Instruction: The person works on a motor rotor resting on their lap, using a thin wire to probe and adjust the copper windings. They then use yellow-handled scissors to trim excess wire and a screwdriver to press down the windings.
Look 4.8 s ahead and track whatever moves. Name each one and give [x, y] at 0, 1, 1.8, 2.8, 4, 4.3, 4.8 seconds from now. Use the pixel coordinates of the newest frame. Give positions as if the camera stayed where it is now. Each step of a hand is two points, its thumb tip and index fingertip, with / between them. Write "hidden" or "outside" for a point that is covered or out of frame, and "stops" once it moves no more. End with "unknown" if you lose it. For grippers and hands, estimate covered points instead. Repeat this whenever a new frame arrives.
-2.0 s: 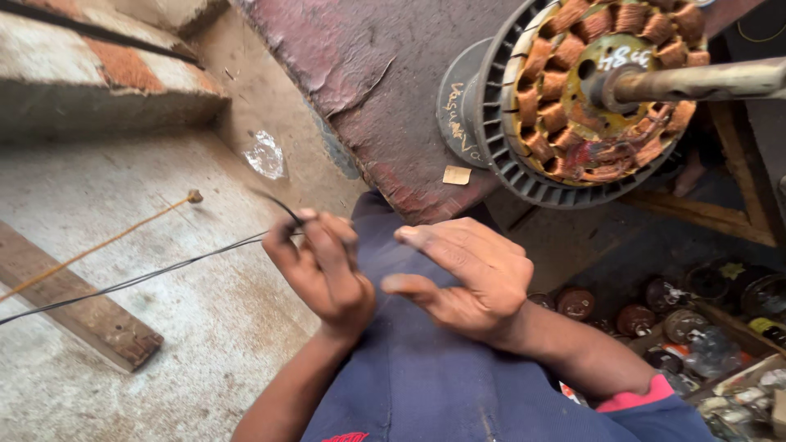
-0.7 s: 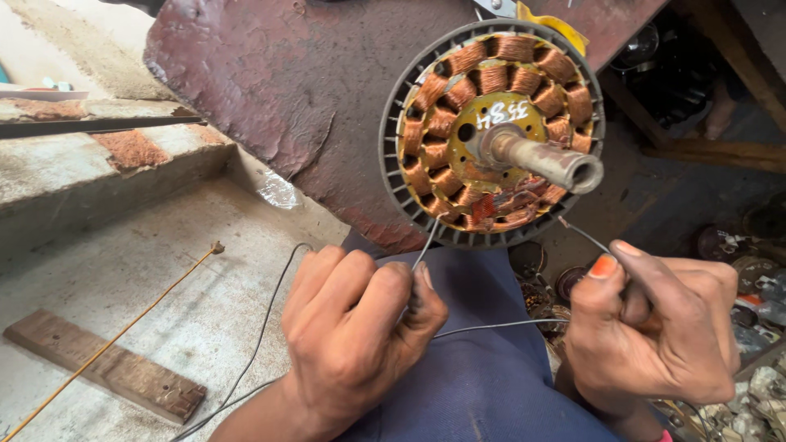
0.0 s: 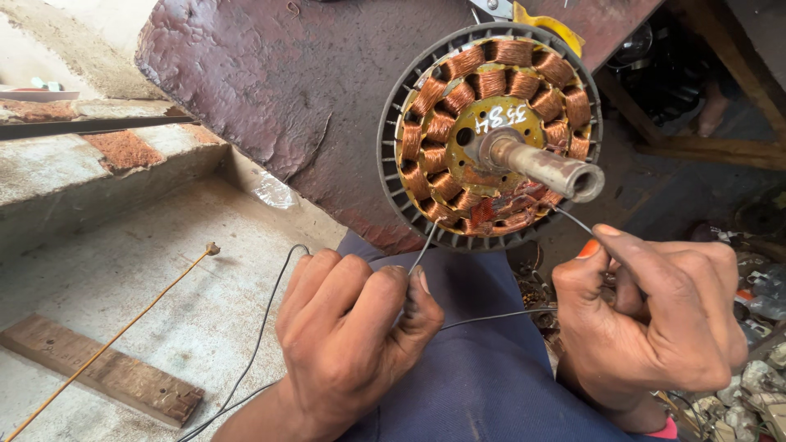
thin black probe wire: [421, 252] [452, 263] [455, 262] [481, 246] [477, 245] [479, 242] [455, 263]
left hand: [413, 271]/[401, 288] [446, 286]/[427, 309] [449, 285]/[433, 306] [474, 266]/[464, 275] [469, 268]/[460, 281] [472, 268]/[460, 281] [442, 286]/[429, 309]

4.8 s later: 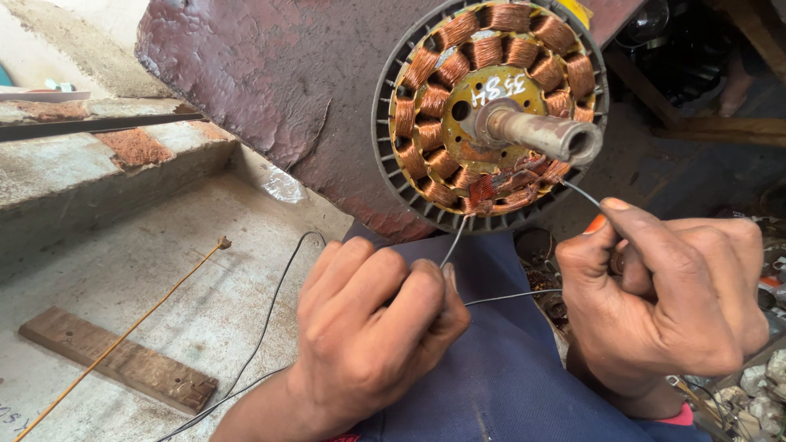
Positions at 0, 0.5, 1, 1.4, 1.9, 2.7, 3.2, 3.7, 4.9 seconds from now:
thin black probe wire: [454, 243] [455, 241] [454, 242] [455, 242] [456, 243] [477, 223] [457, 243] [455, 241] [291, 315]
thin black probe wire: [583, 193] [582, 194] [582, 194] [581, 195] [581, 194] [581, 191] [579, 191] [536, 206] [400, 264]
left hand: [441, 268]/[427, 290] [445, 268]/[427, 298] [442, 266]/[423, 296] [442, 267]/[422, 294] [444, 269]/[425, 299] [462, 245]/[438, 266] [441, 262]/[420, 285] [442, 264]/[420, 292] [355, 287]/[351, 272]
right hand: [612, 220]/[618, 203] [611, 215]/[617, 204] [610, 214]/[616, 206] [611, 216]/[615, 203] [603, 219]/[614, 203] [605, 214]/[614, 199] [603, 220]/[612, 203] [561, 224]/[569, 209] [417, 302]/[420, 267]

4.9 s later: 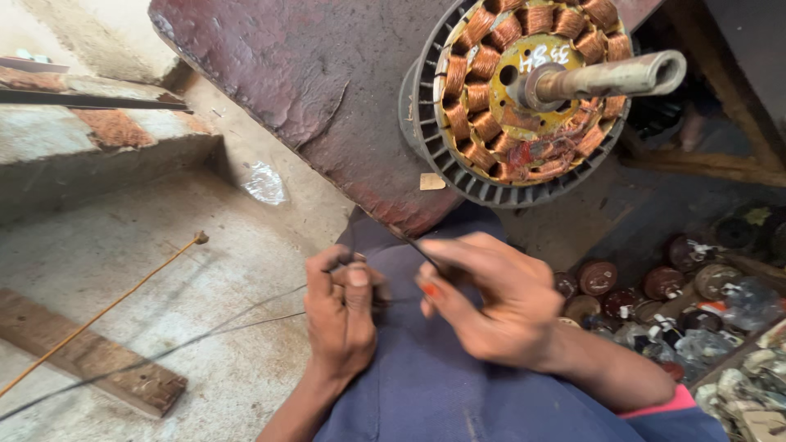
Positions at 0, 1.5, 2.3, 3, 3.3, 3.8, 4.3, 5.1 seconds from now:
copper-wound motor rotor on grey base: [528, 91] [528, 85] [596, 89] [541, 108] [506, 114] [504, 109] [488, 109] [506, 85]
thin black probe wire: [295, 291] [173, 238] stops
thin black probe wire: [411, 244] [178, 243] stops
left hand: [356, 273]/[352, 258] [322, 193]/[304, 182] [524, 195]/[497, 166] [446, 158]/[431, 119] [494, 195]/[491, 167] [447, 188]/[505, 190] [519, 200]/[495, 187] [527, 186]/[488, 186]
right hand: [432, 279]/[438, 243] [563, 144]/[568, 128] [652, 184]/[672, 172] [521, 238]/[529, 225] [449, 223]/[451, 203] [427, 212]/[419, 181] [474, 207]/[462, 185] [495, 59]/[518, 37]

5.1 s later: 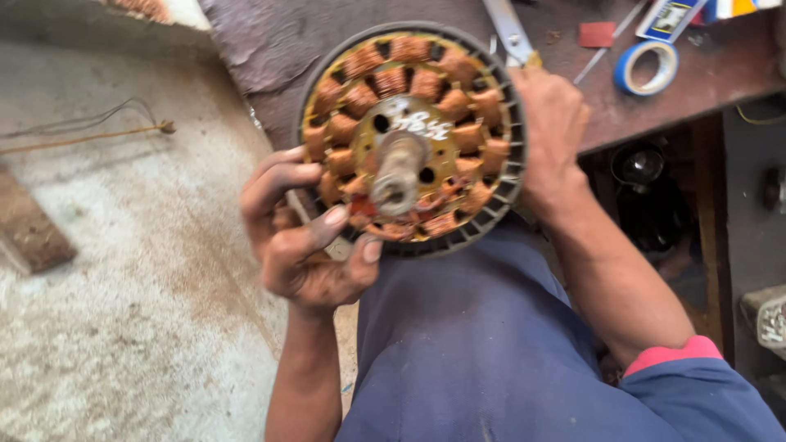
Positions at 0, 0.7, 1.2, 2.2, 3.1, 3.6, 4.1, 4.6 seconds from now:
copper-wound motor rotor on grey base: [410, 138] [405, 137] [406, 147] [416, 148] [409, 158] [414, 157] [386, 151] [383, 167]
small dark green screwdriver: [608, 47] [615, 151] [475, 311] [383, 316] [362, 286] [377, 304] [403, 297] [377, 326]
left hand: [381, 240]/[338, 222] [412, 222]/[387, 204] [397, 230]/[378, 203] [369, 250]/[355, 222] [381, 246]/[360, 233] [367, 241]/[364, 239] [335, 262]/[342, 228] [337, 260]/[356, 239]
right hand: [465, 107]/[497, 98] [657, 142]/[650, 135] [494, 309]/[513, 288] [407, 297]/[431, 286] [392, 287]/[403, 288] [396, 294]/[422, 293] [424, 306]/[457, 304] [371, 293]/[398, 294]

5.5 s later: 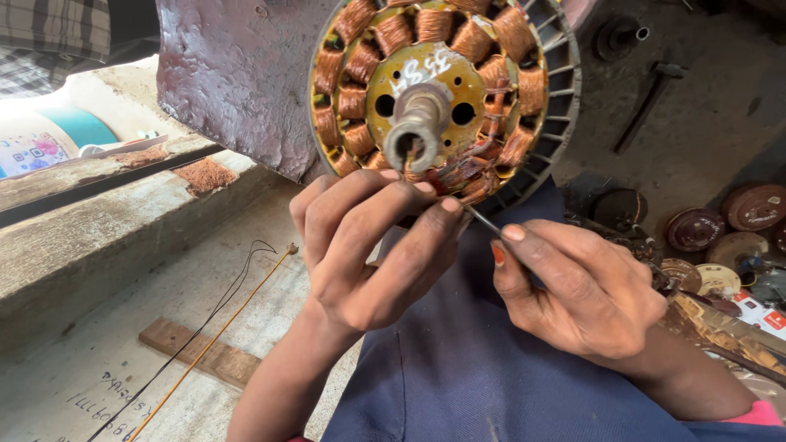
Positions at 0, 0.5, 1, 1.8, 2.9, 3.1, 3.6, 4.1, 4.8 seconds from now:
copper-wound motor rotor on grey base: [432, 98] [434, 98] [433, 95] [431, 96] [438, 83] [437, 82] [437, 91] [434, 95] [433, 98]
yellow-handled scissors: hidden hidden hidden hidden outside outside [602, 255] [583, 261] [583, 265]
small dark green screwdriver: [506, 241] [521, 251] [515, 253] [526, 259] hidden hidden hidden hidden hidden
left hand: [461, 206]/[449, 204] [468, 207]/[443, 200] [472, 216]/[452, 200] [461, 218]/[438, 193] [461, 195]/[464, 177] [441, 190]/[445, 180] [473, 209]/[464, 202] [469, 200]/[450, 196] [475, 212]/[459, 194]
right hand: [501, 242]/[517, 228] [506, 251]/[523, 230] [504, 258]/[523, 236] [516, 261]/[540, 240] outside [742, 15]/outside [579, 279]/[633, 290] [564, 284]/[622, 287] [571, 284]/[620, 300]

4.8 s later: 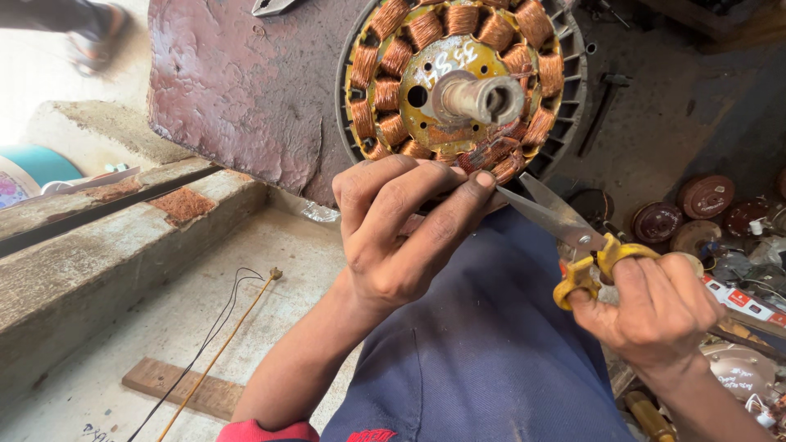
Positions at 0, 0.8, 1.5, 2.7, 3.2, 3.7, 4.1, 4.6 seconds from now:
copper-wound motor rotor on grey base: [457, 88] [455, 95] [456, 95] [443, 90] [462, 77] [469, 72] stops
yellow-handled scissors: [589, 246] [575, 291] [575, 275] [575, 228] [596, 206] [636, 202] [657, 210] [671, 248]
left hand: [495, 198]/[484, 177] [488, 199]/[471, 188] [482, 202]/[470, 185] [463, 189]/[459, 156] [483, 203]/[425, 169] [521, 180]/[474, 138] [528, 182]/[491, 144] [524, 190]/[487, 163]
right hand: [574, 270]/[621, 280] [581, 343]/[624, 348] [570, 325]/[609, 319] [556, 262]/[589, 265] [580, 231]/[633, 235] [618, 239]/[671, 238] [649, 252]/[707, 258] [647, 314]/[732, 331]

